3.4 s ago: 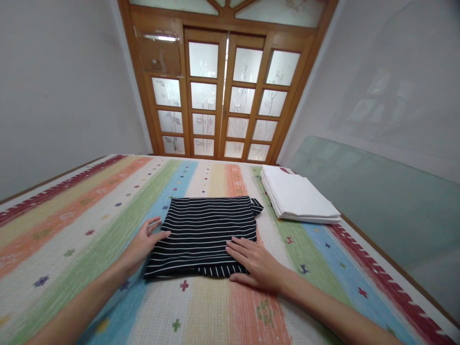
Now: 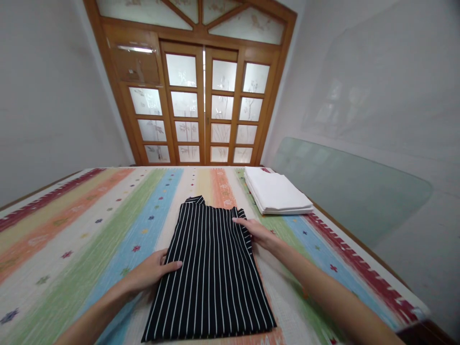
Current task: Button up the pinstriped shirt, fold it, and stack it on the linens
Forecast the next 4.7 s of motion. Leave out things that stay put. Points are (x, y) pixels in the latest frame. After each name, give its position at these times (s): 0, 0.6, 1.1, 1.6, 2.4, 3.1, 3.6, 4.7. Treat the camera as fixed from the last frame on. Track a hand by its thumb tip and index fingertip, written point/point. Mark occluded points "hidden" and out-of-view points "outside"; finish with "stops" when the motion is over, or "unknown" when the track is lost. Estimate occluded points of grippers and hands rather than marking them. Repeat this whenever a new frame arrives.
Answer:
black pinstriped shirt: (211, 264) (211, 263) (218, 260) (248, 229) (281, 181) (276, 190) stops
left hand: (185, 261)/(187, 258) (188, 240)/(185, 218) (192, 248)/(193, 225) (226, 224)/(221, 197) (266, 180)/(259, 166) (257, 178)/(253, 164) (257, 172)/(248, 163) (272, 193)/(267, 184)

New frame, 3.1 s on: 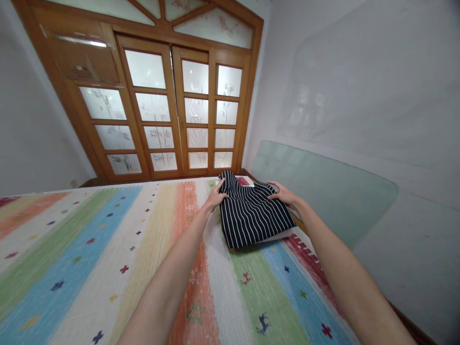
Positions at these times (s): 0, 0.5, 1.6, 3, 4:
left hand: (228, 197)/(224, 178) (228, 189)/(218, 178) (247, 215)/(241, 203) (248, 231)/(254, 223) (252, 238)/(259, 226)
right hand: (268, 199)/(266, 183) (262, 198)/(263, 182) (262, 195)/(271, 184) (267, 202)/(266, 200) unknown

